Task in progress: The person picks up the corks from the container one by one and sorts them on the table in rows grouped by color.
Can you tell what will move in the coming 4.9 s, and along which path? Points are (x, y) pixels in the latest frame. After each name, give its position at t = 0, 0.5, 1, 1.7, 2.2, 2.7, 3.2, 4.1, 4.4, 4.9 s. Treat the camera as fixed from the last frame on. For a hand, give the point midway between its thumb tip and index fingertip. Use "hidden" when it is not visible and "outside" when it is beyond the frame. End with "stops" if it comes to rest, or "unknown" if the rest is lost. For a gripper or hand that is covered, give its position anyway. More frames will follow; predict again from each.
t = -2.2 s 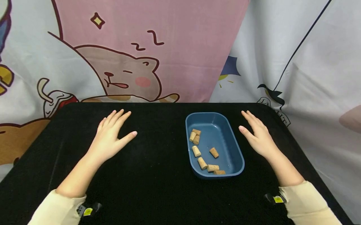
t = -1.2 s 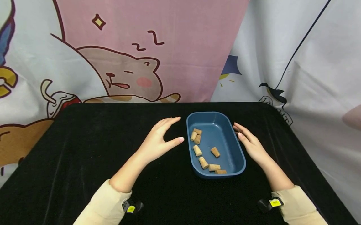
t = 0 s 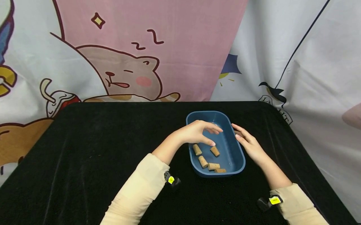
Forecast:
brown cork: (215, 151) (215, 151) (215, 151) (218, 149) (220, 139) (210, 130) (194, 127) (177, 123) (174, 125) (172, 130)
left hand: (223, 138) (222, 144) (220, 149) (221, 147) (222, 137) (213, 127) (196, 122) (178, 120) (176, 121) (175, 126)

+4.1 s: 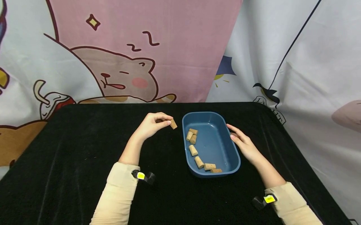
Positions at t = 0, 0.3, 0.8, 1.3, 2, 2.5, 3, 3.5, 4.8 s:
brown cork: (173, 124) (170, 126) (169, 131) (169, 134) stops
left hand: (174, 121) (172, 122) (171, 127) (171, 131) (173, 129) (176, 122) (186, 122) (199, 127) (200, 131)

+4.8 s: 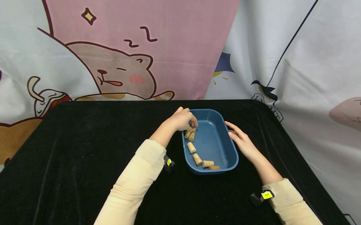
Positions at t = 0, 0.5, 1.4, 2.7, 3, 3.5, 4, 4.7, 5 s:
brown cork: (193, 129) (194, 130) (197, 127) (173, 118) (163, 123) (158, 129) (158, 133) stops
left hand: (199, 129) (200, 129) (204, 127) (177, 118) (167, 121) (162, 127) stops

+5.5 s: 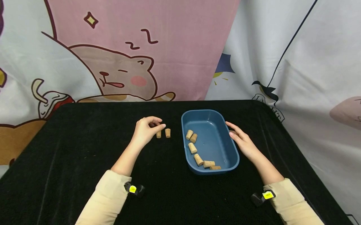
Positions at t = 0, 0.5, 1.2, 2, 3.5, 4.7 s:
brown cork: (215, 167) (215, 167) (215, 167) (215, 167) (219, 159) (205, 143)
left hand: (167, 123) (185, 130) (218, 155) (221, 167) (226, 160) (212, 145)

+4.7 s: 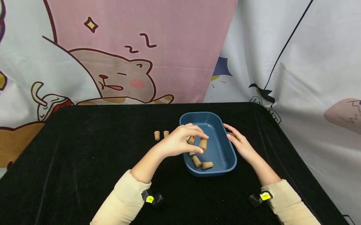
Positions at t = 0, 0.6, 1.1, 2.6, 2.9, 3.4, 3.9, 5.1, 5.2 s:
brown cork: (203, 144) (183, 143) (165, 137) (147, 135) stops
left hand: (210, 146) (189, 144) (170, 141) (151, 133) (152, 132) (154, 133) (154, 135) (162, 125) (167, 125)

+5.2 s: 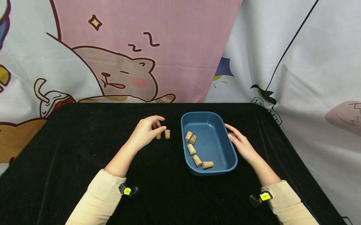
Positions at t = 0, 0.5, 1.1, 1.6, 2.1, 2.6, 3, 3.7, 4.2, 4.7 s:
brown cork: (193, 139) (193, 139) (193, 139) (193, 139) (193, 139) (195, 138) (197, 135) (197, 126) (187, 127) (171, 124)
left hand: (169, 124) (191, 128) (202, 134) (200, 139) (199, 140) (201, 139) (203, 136) (203, 127) (191, 128) (175, 127)

